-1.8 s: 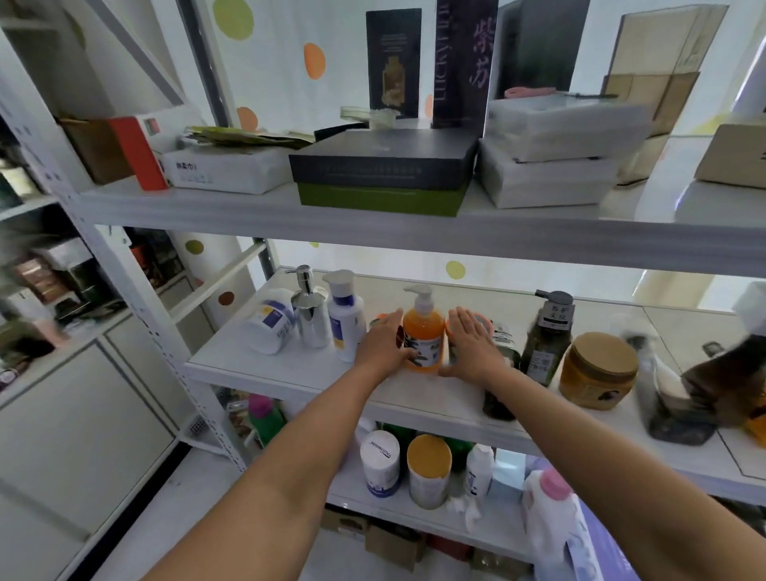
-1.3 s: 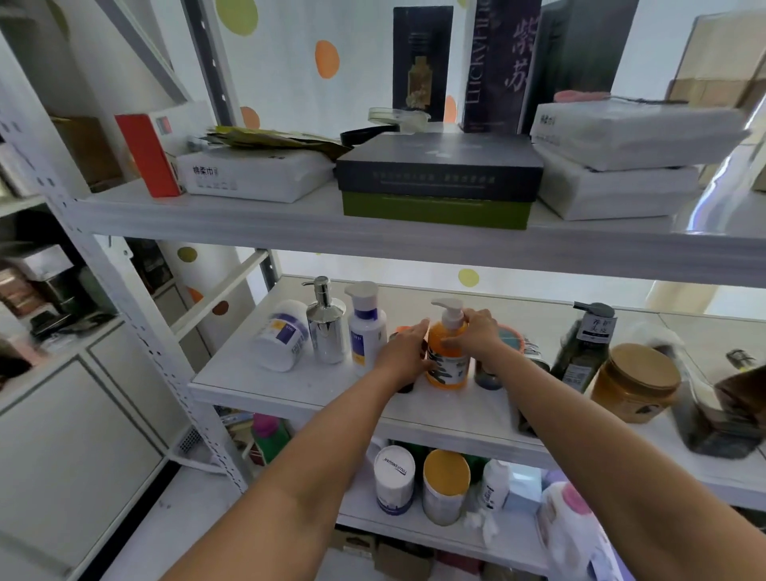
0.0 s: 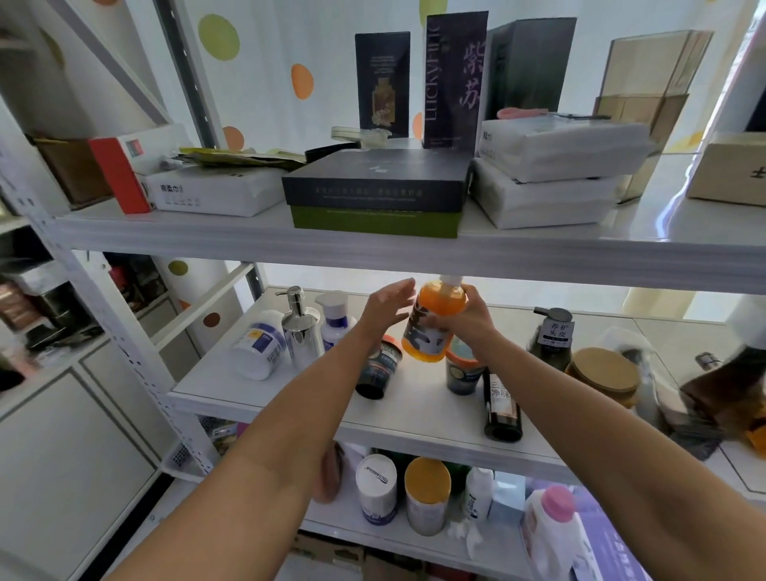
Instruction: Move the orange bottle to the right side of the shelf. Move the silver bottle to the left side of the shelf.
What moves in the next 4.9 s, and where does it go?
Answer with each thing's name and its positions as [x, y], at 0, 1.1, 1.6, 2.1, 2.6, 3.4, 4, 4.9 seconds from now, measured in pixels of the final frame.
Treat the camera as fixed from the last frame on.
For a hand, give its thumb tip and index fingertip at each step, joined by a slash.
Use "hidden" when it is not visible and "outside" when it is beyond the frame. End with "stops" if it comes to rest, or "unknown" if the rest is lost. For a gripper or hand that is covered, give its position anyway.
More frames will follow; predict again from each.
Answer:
orange pump bottle: [432, 320] [486, 315] [459, 362] [459, 362] [452, 360] stops
dark jar with orange-rimmed teal lid: [464, 368] [446, 356] [418, 355] [420, 352] [374, 348] [275, 340] stops
silver pump bottle: [302, 335] [302, 335] [302, 335] [302, 335] [302, 335] [302, 335] [299, 338] [286, 368]
left hand: [413, 285]/[411, 288] [465, 357]/[446, 332] [427, 354]/[417, 327] [416, 365]/[401, 326] [335, 378]/[325, 354] [274, 346]/[238, 328] [275, 349]/[245, 327] [278, 365]/[250, 341]
right hand: [417, 318]/[446, 290] [468, 319]/[512, 280] [448, 371]/[475, 334] [437, 370]/[474, 321] [359, 372]/[380, 308] [303, 310]/[341, 275] [288, 299]/[296, 287] [276, 335]/[281, 323]

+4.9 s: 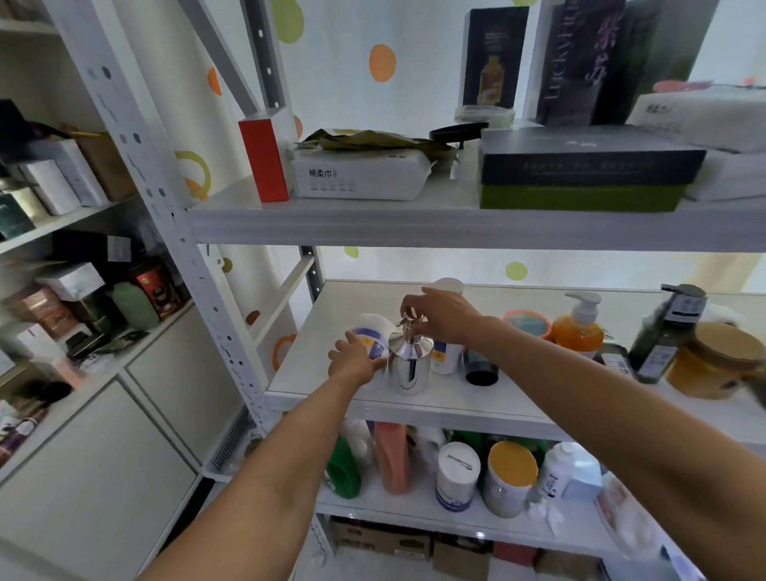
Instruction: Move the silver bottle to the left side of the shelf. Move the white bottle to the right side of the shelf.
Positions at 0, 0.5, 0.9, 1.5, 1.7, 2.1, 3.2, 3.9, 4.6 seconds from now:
silver pump bottle: [409, 358] [404, 341] [362, 318] [344, 326] [343, 331] [341, 336] [357, 331] stops
white tub with blue and yellow label: [371, 340] [371, 340] [376, 356] [376, 356] [376, 356] [376, 356] [400, 345] [406, 348] [406, 348]
left hand: [387, 356]/[349, 334] [355, 324]/[357, 339] [327, 313]/[355, 345] [315, 321]/[327, 327] [328, 326]/[336, 329] [326, 332]/[340, 337] [367, 360]/[351, 339] [427, 405]/[406, 337] [643, 446]/[607, 354]
right hand: [405, 324]/[404, 312] [399, 294]/[398, 282] [367, 265]/[366, 257] [342, 295]/[340, 284] [341, 302]/[336, 291] [338, 311]/[341, 288] [402, 357]/[383, 317] [459, 404]/[472, 326] [715, 459]/[757, 359]

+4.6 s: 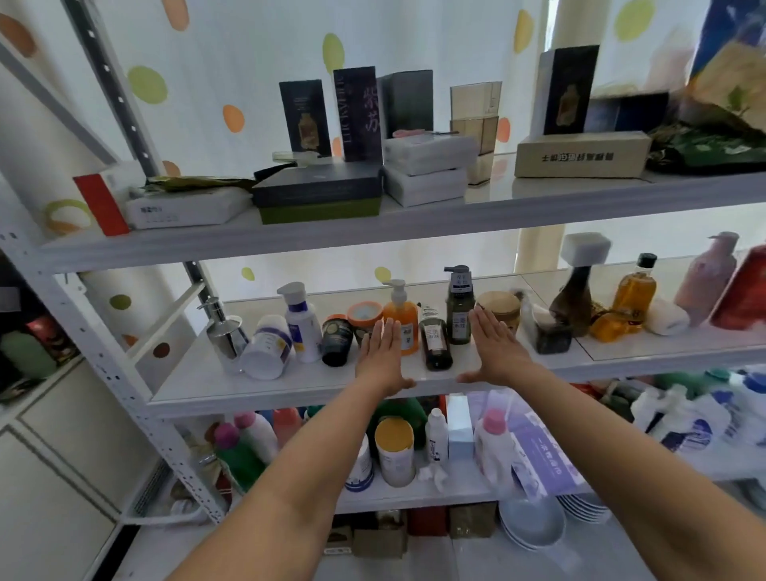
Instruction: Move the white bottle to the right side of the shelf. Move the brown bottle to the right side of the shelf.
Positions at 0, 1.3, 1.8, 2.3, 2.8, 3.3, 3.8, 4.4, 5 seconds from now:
left hand: [417, 379]/[391, 319] [716, 359]/[689, 298] outside outside outside outside outside outside outside
right hand: [452, 376]/[475, 306] outside outside outside outside outside outside outside outside

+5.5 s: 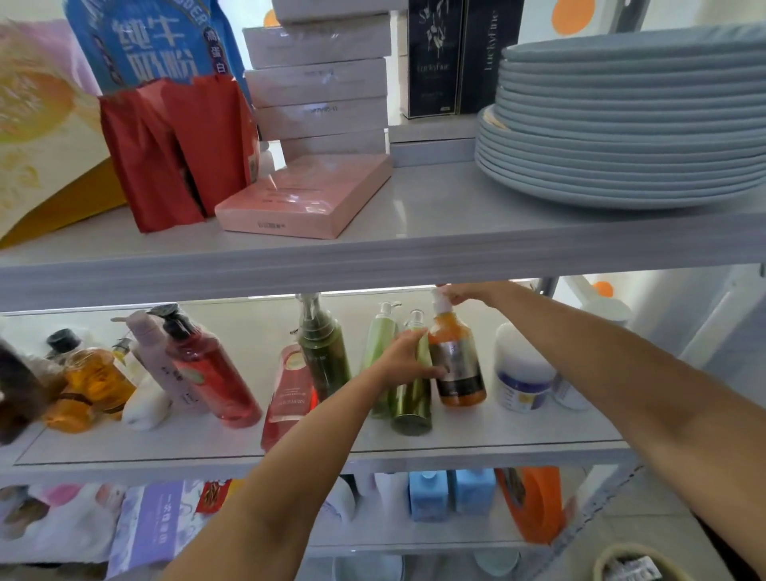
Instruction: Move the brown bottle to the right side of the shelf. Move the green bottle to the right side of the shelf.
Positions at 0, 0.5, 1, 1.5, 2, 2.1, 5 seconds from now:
brown pump bottle: [455, 357] [458, 362] [464, 366] stops
green pump bottle: [412, 383] [412, 383] [412, 383] [412, 383] [414, 375] [416, 376] [416, 354]
left hand: [445, 370]/[430, 329] [460, 326]/[448, 329] [475, 329]/[462, 331] [440, 375]/[422, 328] [411, 434]/[417, 356] [410, 426]/[418, 354] [438, 381]/[398, 351]
right hand: [443, 294]/[437, 302] [449, 302]/[448, 289] [472, 312]/[463, 291] [466, 316]/[459, 313] [422, 290]/[429, 304] [420, 292]/[427, 303] [380, 194]/[403, 207]

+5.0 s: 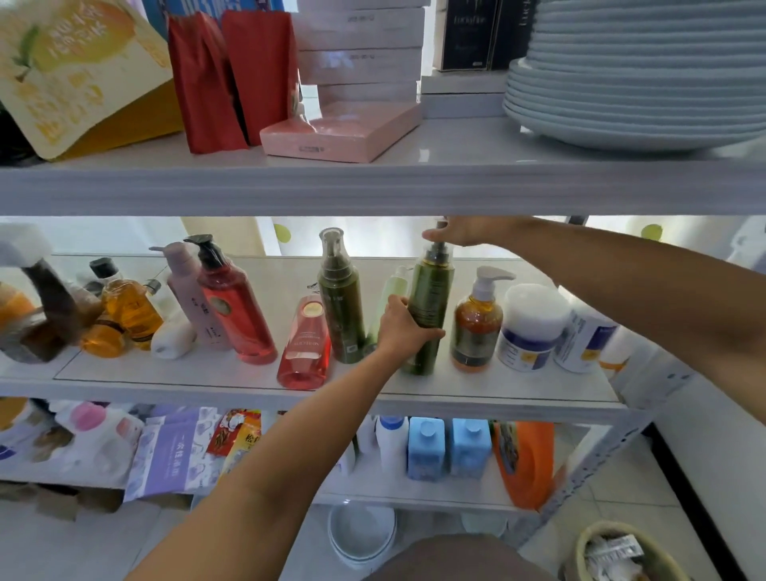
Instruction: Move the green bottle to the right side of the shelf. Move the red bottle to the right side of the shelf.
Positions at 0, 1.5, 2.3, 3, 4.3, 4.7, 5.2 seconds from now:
left hand: [446, 332]/[411, 303] [439, 329]/[407, 307] [441, 323]/[421, 292] [430, 331]/[418, 290] [443, 314]/[423, 285] [453, 319]/[427, 283] [457, 309]/[422, 280]
right hand: [406, 148]/[427, 165] [426, 237]/[440, 241] [422, 240]/[442, 234] [414, 249]/[427, 235] [411, 249]/[446, 235] [416, 243]/[453, 237] [413, 240]/[435, 228]

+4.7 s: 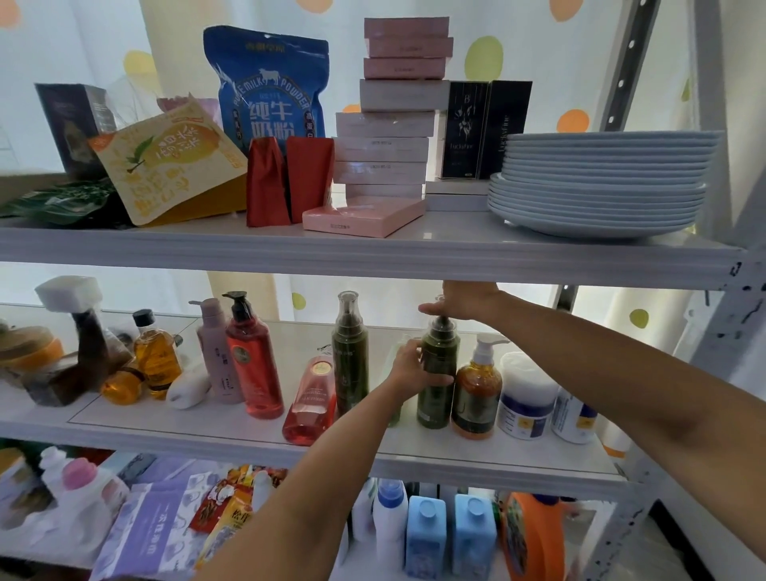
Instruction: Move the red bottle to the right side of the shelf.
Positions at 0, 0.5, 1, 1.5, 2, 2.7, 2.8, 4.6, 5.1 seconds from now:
green pump bottle: [396, 401] [396, 401] [396, 401] [396, 401] [382, 345] [378, 317] [379, 314] [373, 336] [357, 347]
left hand: [451, 378]/[428, 345] [455, 370]/[423, 342] [444, 374]/[420, 345] [433, 386]/[419, 353] [405, 396]/[385, 357] [414, 392]/[380, 349] [414, 392]/[381, 347] [403, 357]/[367, 348] [401, 375]/[379, 366]
right hand: [419, 307]/[450, 302] [416, 305]/[435, 295] [423, 319]/[445, 302] [418, 307]/[439, 306] [427, 289]/[425, 316] [434, 319]/[429, 321] unknown

